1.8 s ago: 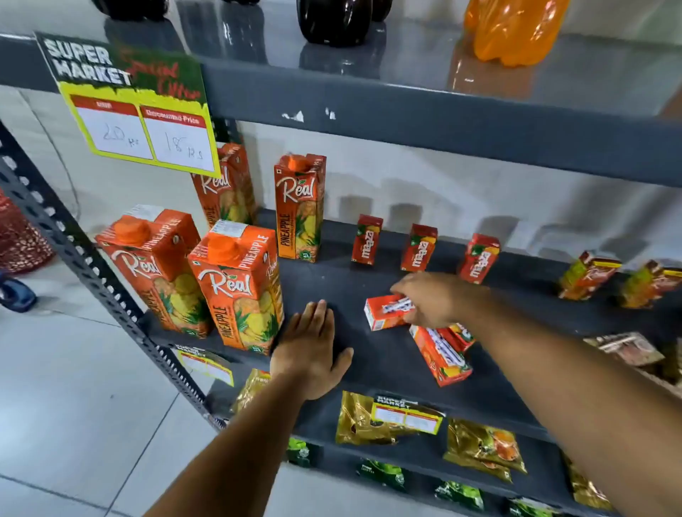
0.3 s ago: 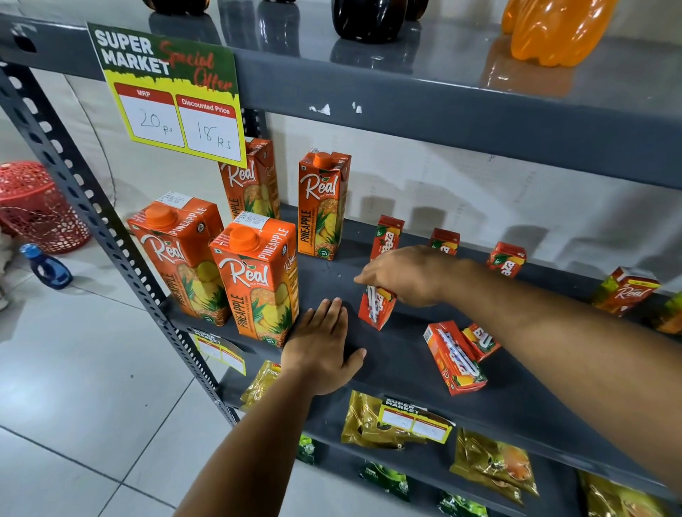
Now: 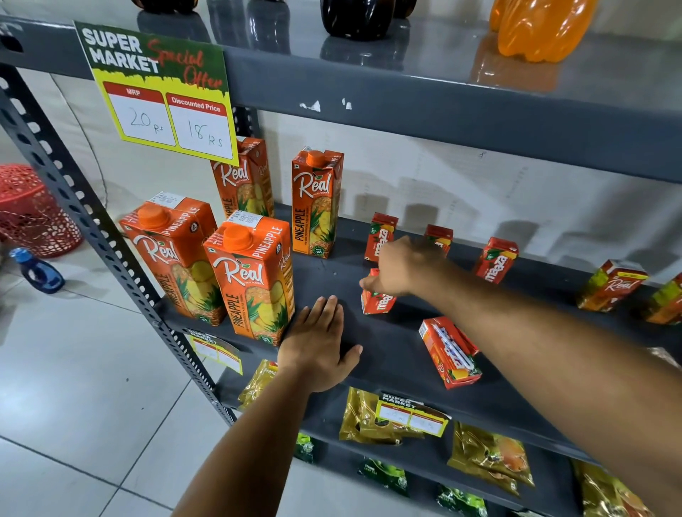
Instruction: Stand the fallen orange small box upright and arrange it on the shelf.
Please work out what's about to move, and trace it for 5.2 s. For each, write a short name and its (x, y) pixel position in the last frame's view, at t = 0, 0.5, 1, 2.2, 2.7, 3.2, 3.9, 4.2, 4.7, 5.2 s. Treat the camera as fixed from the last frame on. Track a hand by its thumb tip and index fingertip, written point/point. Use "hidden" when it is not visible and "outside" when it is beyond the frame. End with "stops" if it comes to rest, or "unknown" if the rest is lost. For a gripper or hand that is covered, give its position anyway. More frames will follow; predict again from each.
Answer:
small orange Maaza juice box: (450, 352) (450, 352) (447, 346) (436, 318) stops
small orange Maaza juice box: (465, 339) (465, 339) (465, 339) (465, 339) (465, 339) (504, 344) (510, 332) (510, 332) (509, 334) (515, 308)
right hand: (360, 281)/(394, 270) (369, 259)/(413, 264) (435, 381)/(466, 366) (420, 292)/(456, 295) (488, 301)/(486, 277) (520, 359)/(500, 324) (520, 322)/(483, 295) (485, 308)/(518, 309) (485, 330)/(491, 291) (508, 316)/(510, 290)

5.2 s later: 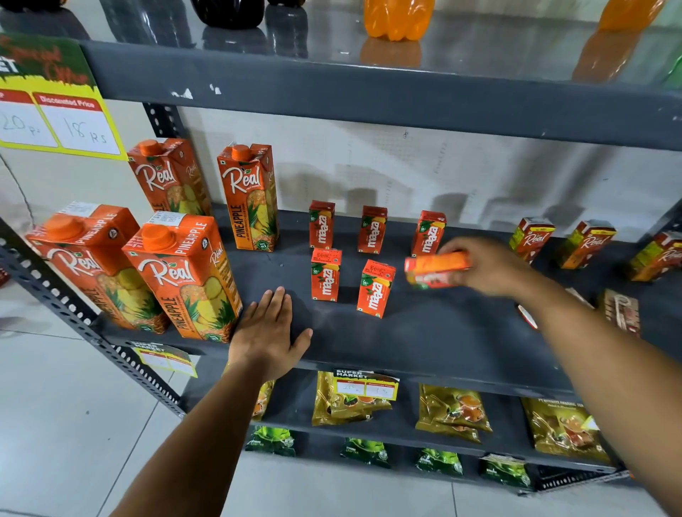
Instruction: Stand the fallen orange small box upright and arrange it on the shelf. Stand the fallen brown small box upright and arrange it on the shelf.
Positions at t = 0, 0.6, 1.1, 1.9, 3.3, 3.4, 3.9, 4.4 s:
small orange Maaza juice box: (438, 270) (429, 293) stops
small brown Real juice box: (530, 314) (530, 314) (530, 314) (567, 306) (545, 286) (545, 288) (554, 288) (550, 285)
left hand: (308, 326)/(285, 292) (306, 327)/(284, 292) (423, 384)/(416, 341) (520, 364)/(494, 321) (527, 365)/(498, 320) stops
right hand: (439, 279)/(439, 256) (423, 314)/(432, 290) (557, 302)/(551, 280) (582, 307)/(553, 289) (580, 276)/(531, 259) (566, 279)/(526, 267) (532, 280)/(577, 277) (648, 317)/(592, 305)

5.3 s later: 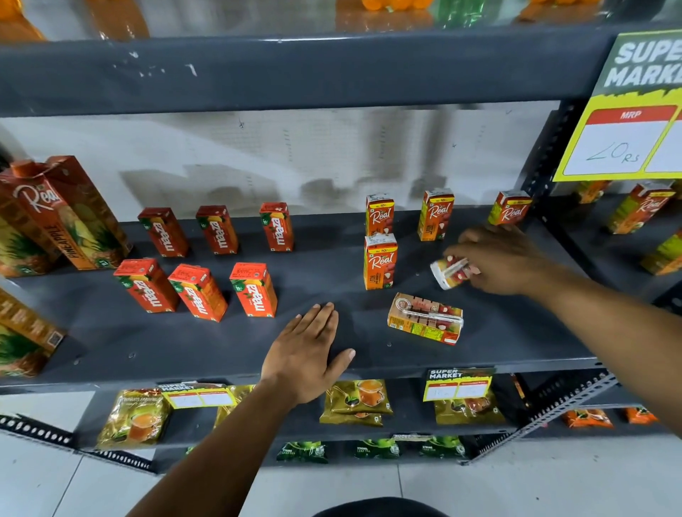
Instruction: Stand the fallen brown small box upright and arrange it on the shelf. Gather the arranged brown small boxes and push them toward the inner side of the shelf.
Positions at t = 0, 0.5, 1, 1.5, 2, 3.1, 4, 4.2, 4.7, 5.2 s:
small brown Real juice box: (380, 261) (380, 261) (380, 261) (380, 261) (380, 261) (380, 261) (380, 261) (402, 264) (432, 261) (426, 268)
small brown Real juice box: (454, 271) (463, 255) (462, 261) (469, 267) (473, 266) (473, 266) (473, 266) (473, 266) (458, 263) (451, 273)
small brown Real juice box: (425, 318) (425, 318) (425, 318) (425, 318) (425, 317) (543, 271) (535, 272) (527, 272) (500, 260) (494, 267)
left hand: (351, 347)/(335, 304) (350, 347)/(334, 305) (351, 347)/(335, 305) (351, 347)/(334, 304) (351, 347)/(335, 304) (351, 350)/(334, 304) (361, 244)/(358, 255) (398, 241)/(396, 247) (454, 278)/(407, 245) (447, 300)/(430, 264)
right hand: (462, 276)/(449, 246) (440, 266)/(490, 242) (462, 250)/(450, 236) (446, 250)/(493, 246) (429, 339)/(437, 296) (550, 266)/(549, 250) (555, 233)/(540, 246) (529, 238)/(525, 253) (501, 252)/(503, 238) (470, 301)/(470, 260)

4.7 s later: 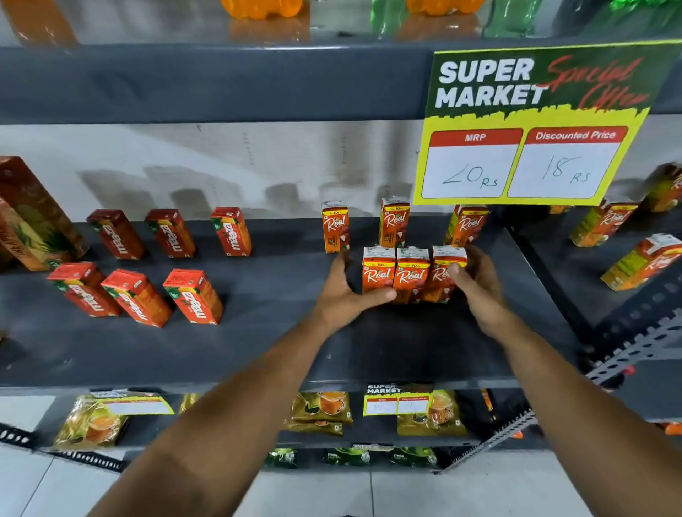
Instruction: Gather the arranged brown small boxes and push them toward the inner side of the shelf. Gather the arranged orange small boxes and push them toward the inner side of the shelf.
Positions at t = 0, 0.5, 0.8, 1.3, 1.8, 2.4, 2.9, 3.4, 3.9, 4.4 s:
small orange Maaza juice box: (84, 289) (84, 289) (84, 289) (84, 289) (84, 289) (84, 289) (87, 291) (116, 291) (114, 294) (85, 344)
small orange Maaza juice box: (136, 297) (136, 297) (136, 297) (136, 297) (136, 297) (136, 297) (136, 297) (144, 298) (141, 297) (119, 346)
small orange Maaza juice box: (194, 296) (194, 296) (194, 296) (194, 296) (194, 296) (194, 296) (194, 296) (189, 298) (182, 299) (167, 341)
small brown Real juice box: (378, 272) (378, 278) (378, 279) (406, 339) (407, 339) (411, 344) (411, 344) hidden hidden hidden
small brown Real juice box: (411, 274) (408, 283) (410, 283) (442, 340) (442, 339) (455, 344) (455, 344) hidden hidden hidden
small brown Real juice box: (444, 273) (444, 279) (445, 279) (485, 335) (486, 337) (491, 337) hidden hidden hidden hidden
left hand: (395, 290)/(358, 254) (395, 312)/(383, 274) (397, 311)/(385, 276) (428, 372)/(411, 339) (432, 375)/(411, 338) (275, 421)/(199, 356) (115, 321)/(82, 282) (128, 323)/(130, 285) (127, 325)/(121, 287) (106, 380)/(103, 340)
right hand: (441, 265)/(455, 249) (418, 313)/(424, 271) (416, 311)/(426, 272) (452, 377)/(449, 337) (450, 379)/(449, 336) (485, 443)/(487, 427) (212, 336)/(225, 275) (166, 329)/(178, 301) (148, 332)/(179, 302) (134, 378)/(145, 346)

